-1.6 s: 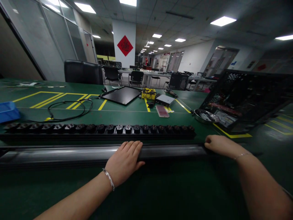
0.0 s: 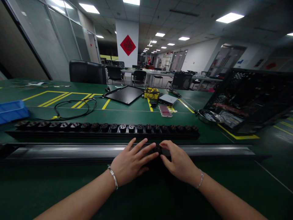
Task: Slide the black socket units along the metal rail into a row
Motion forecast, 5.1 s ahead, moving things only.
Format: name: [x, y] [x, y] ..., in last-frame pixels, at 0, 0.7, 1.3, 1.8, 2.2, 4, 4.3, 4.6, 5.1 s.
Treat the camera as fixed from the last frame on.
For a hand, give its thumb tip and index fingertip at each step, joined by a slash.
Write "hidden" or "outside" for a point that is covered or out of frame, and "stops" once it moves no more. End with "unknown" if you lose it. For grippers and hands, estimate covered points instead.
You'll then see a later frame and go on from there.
long metal rail: [105, 153] [105, 153] [105, 153] [105, 153] [105, 153] [105, 153] [105, 153] [105, 153] [111, 153]
black socket unit: [160, 149] [164, 150] [157, 150] [141, 149] [129, 148] hidden hidden hidden hidden
left hand: [149, 169]/[159, 155] [150, 167]/[160, 156] [150, 167]/[160, 155] [148, 165]/[148, 155] [135, 168]/[135, 154] unknown
right hand: [163, 155]/[160, 147] [168, 149]/[163, 143] [158, 164]/[154, 144] [155, 164]/[153, 143] [155, 162]/[152, 143] [155, 162]/[152, 143] [156, 162]/[153, 143] [156, 162]/[152, 143] [151, 162]/[152, 142]

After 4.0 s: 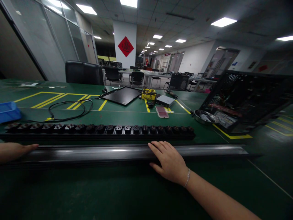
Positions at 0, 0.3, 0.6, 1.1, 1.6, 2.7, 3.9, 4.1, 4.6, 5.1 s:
long metal rail: [102, 155] [102, 155] [102, 155] [106, 155] [107, 155] [121, 154] [121, 150] stops
black socket unit: hidden hidden hidden hidden hidden [60, 154] [96, 148] [102, 147] [131, 146] [152, 146]
right hand: [151, 163]/[148, 144] [152, 163]/[149, 144] [152, 163]/[148, 144] [146, 164]/[148, 143] [161, 164]/[157, 145] [148, 165]/[147, 144] [161, 156]/[158, 140] [161, 155]/[159, 139] [136, 168]/[129, 153] [146, 156]/[148, 150]

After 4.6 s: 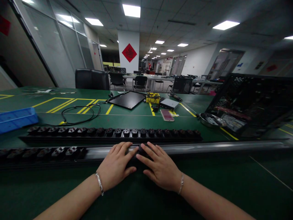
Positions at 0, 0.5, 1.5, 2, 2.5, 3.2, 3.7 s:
black socket unit: [140, 149] [160, 149] [232, 147] hidden hidden hidden hidden
black socket unit: [81, 152] [81, 152] [81, 152] [81, 152] [81, 152] [84, 149] [98, 149]
left hand: [133, 166]/[138, 148] [133, 163]/[139, 150] [132, 163]/[138, 151] [132, 162]/[135, 151] [134, 162]/[135, 150] [80, 149]/[84, 149] [99, 150]/[100, 146]
right hand: [145, 171]/[138, 156] [154, 159]/[155, 153] [231, 141]/[233, 143] unknown

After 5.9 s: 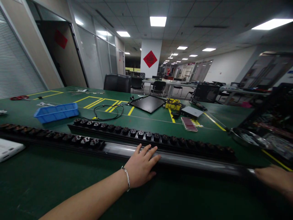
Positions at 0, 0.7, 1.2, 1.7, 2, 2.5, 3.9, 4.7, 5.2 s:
black socket unit: [101, 144] [101, 144] [101, 144] [101, 144] [105, 145] [103, 145] [140, 152] [147, 153] [147, 154]
left hand: [156, 175]/[161, 157] [157, 174]/[161, 157] [157, 173]/[160, 154] [149, 164]/[151, 149] [105, 141]/[106, 142] [99, 142]/[102, 143] [136, 154]/[138, 146] [140, 158]/[141, 148] [140, 158]/[143, 149]

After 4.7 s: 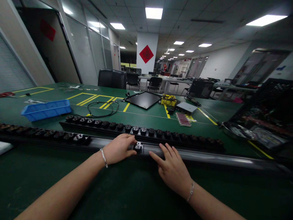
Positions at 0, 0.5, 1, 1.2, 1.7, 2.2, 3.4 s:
black socket unit: [138, 147] [138, 147] [146, 147] [148, 147] [160, 149] [164, 149] [194, 151]
left hand: [134, 152]/[136, 143] [134, 153]/[137, 143] [137, 162]/[144, 142] [137, 161]/[144, 143] [138, 158]/[145, 143] stops
right hand: [161, 164]/[150, 151] [153, 162]/[142, 151] [156, 162]/[148, 153] [157, 163]/[150, 154] [162, 154]/[164, 157] [166, 153]/[164, 145] [193, 155]/[193, 151]

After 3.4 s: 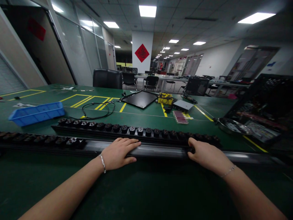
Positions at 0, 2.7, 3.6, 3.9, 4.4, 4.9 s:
black socket unit: [81, 143] [81, 143] [81, 142] [78, 141] [83, 142] [102, 143]
left hand: [136, 159]/[142, 144] [137, 156]/[141, 144] [82, 139]/[82, 141] [79, 137]/[78, 138] [82, 138]/[82, 140] [104, 144]/[103, 140]
right hand: [191, 153]/[191, 149] [218, 133]/[224, 122] [149, 161]/[145, 153] stops

